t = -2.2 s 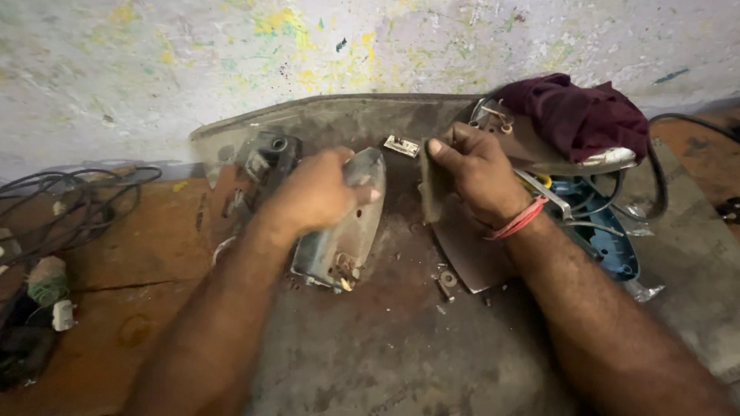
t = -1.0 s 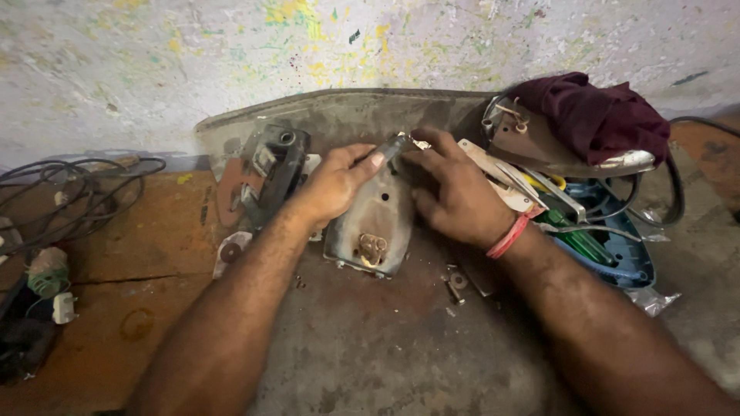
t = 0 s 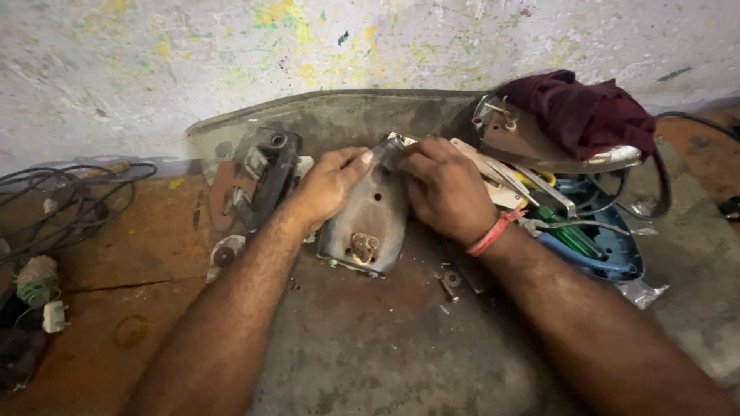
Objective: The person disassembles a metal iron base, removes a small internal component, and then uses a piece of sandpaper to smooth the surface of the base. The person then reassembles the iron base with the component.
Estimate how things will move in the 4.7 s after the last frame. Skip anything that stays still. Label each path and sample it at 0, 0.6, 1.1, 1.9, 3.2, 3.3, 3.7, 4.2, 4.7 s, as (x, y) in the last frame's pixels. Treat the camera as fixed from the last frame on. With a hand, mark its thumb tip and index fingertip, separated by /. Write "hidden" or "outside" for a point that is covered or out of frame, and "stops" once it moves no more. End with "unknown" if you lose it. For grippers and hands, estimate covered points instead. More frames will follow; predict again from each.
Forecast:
piece of sandpaper: (394, 161) (375, 212) hidden hidden (367, 207) (369, 207) (390, 212) hidden hidden
left hand: (368, 157)/(371, 155) (370, 153)/(378, 159) (372, 154)/(379, 159) (362, 141)/(357, 152) (365, 139)/(366, 147) (366, 138)/(362, 145) (371, 140)/(375, 151) (371, 141)/(369, 162) (372, 145)/(368, 172)
right hand: (415, 183)/(398, 168) (397, 224)/(378, 195) (405, 202)/(386, 173) (392, 217)/(385, 199) (386, 232)/(377, 213) (386, 229)/(376, 203) (394, 218)/(400, 207) (371, 228)/(375, 212) (370, 230)/(371, 217)

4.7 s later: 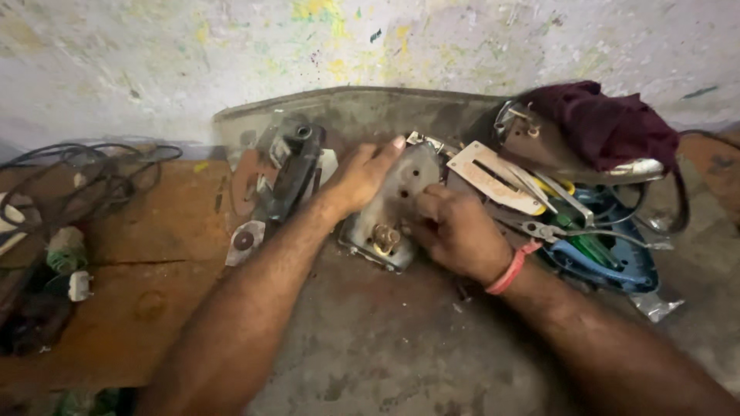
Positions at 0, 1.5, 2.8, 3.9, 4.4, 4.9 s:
left hand: (397, 141)/(389, 168) (396, 139)/(390, 161) (398, 143)/(390, 163) (400, 140)/(376, 152) (402, 144)/(399, 161) (401, 140)/(395, 163)
right hand: (392, 225)/(394, 211) (397, 226)/(402, 210) (394, 220)/(394, 207) (406, 231)/(406, 218) (401, 224)/(407, 211) (403, 218)/(412, 203)

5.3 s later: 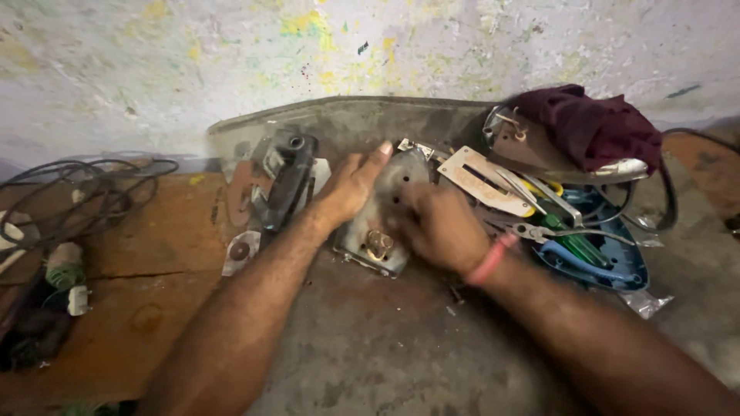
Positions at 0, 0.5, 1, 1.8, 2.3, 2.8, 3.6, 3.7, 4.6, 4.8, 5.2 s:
piece of sandpaper: hidden hidden (371, 197) (375, 187) hidden hidden hidden (419, 166) (372, 210) (410, 163) hidden
left hand: (384, 148)/(385, 176) (384, 143)/(369, 158) (378, 142)/(374, 160) (377, 145)/(364, 159) (378, 144)/(353, 153) (382, 145)/(352, 154) (382, 143)/(383, 156) (381, 146)/(376, 155) (380, 148)/(371, 165) (380, 148)/(363, 164) (381, 150)/(362, 162)
right hand: (390, 215)/(392, 202) (392, 224)/(393, 208) (384, 218)/(388, 200) (385, 206)/(396, 194) (388, 209)/(393, 199) (393, 217)/(393, 198) (403, 206)/(410, 196) (411, 182)/(421, 176) (385, 208)/(391, 193) (395, 183)/(409, 179) (400, 182)/(410, 175)

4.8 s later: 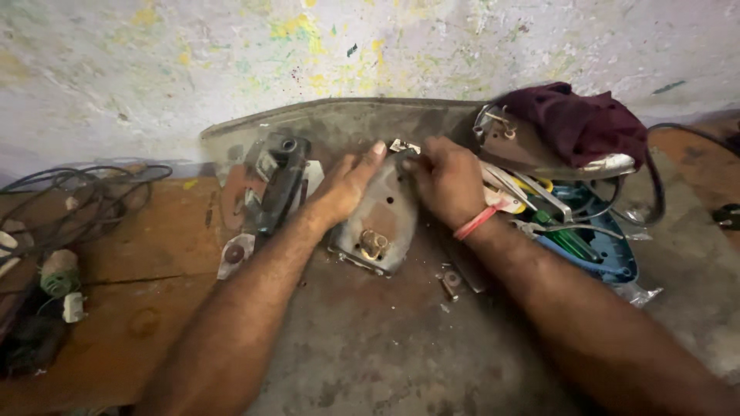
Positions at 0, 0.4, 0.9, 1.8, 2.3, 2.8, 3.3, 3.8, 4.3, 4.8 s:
metal iron base cover: (377, 213) (381, 211) (382, 212) (382, 207) (370, 199) (374, 199) (378, 192) (388, 189) (387, 188) (388, 182)
piece of sandpaper: (408, 163) hidden hidden (429, 178) (459, 162) (449, 163) (445, 166) (423, 188) (395, 201) hidden
left hand: (378, 148)/(362, 164) (379, 149)/(360, 162) (382, 148)/(376, 169) (384, 148)/(382, 166) (384, 164)/(370, 140) (391, 161)/(384, 140) (387, 151)/(390, 132) (391, 153)/(397, 126) (395, 152)/(394, 130) (394, 155)/(396, 134)
right hand: (393, 182)/(407, 179) (398, 181)/(408, 175) (396, 213)/(400, 202) (420, 191)/(434, 183) (456, 157)/(476, 166) (448, 164)/(467, 167) (450, 162)/(463, 169) (423, 196)/(430, 189) (394, 216)/(392, 198) (379, 215)/(388, 204)

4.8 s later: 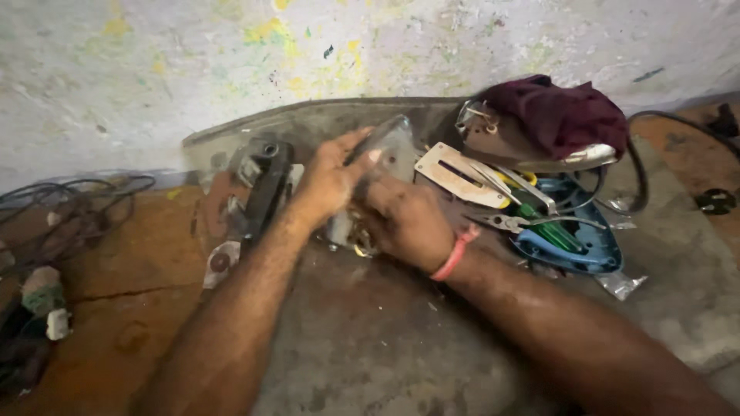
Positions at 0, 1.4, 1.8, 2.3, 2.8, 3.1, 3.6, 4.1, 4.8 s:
metal iron base cover: (372, 180) (378, 189) (376, 184) (373, 178) (374, 162) (365, 177) (378, 158) (368, 175) (377, 158)
piece of sandpaper: hidden (415, 154) (409, 135) (406, 136) (355, 171) (398, 135) (346, 180) (384, 146) (351, 175)
left hand: (377, 153)/(378, 132) (391, 205)/(363, 162) (377, 206)/(369, 174) (374, 195)/(371, 168) (371, 196)/(365, 163) (372, 189)/(364, 162) (369, 196)/(363, 162) (376, 193)/(367, 165) (375, 196)/(367, 165)
right hand: (363, 214)/(370, 203) (427, 155)/(428, 147) (421, 158)/(415, 135) (413, 163)/(402, 143) (399, 196)/(378, 168) (407, 163)/(390, 144) (398, 199)/(372, 180) (407, 181)/(386, 155) (393, 198)/(375, 174)

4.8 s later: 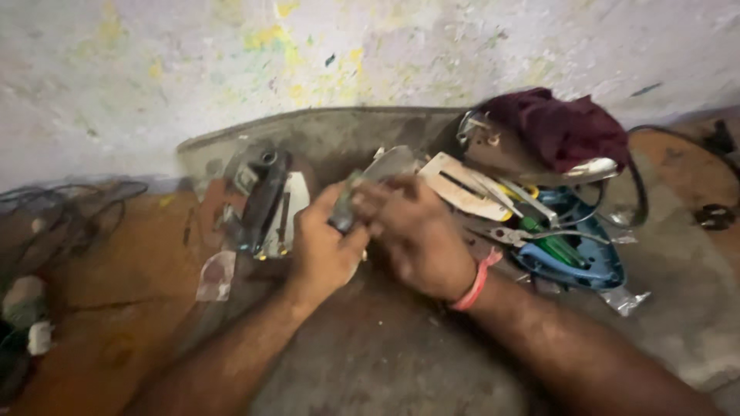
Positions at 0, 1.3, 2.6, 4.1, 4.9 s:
metal iron base cover: (373, 179) (370, 183) (358, 181) (393, 205) (381, 225)
piece of sandpaper: (348, 196) (341, 201) (436, 130) hidden hidden
left hand: (372, 217)/(364, 186) (360, 214)/(351, 186) (355, 217)/(344, 183) (355, 204)/(345, 169) (354, 209)/(370, 201)
right hand: (390, 219)/(372, 195) (380, 227)/(360, 203) (444, 172)/(434, 135) (443, 174)/(419, 172) (437, 184)/(434, 152)

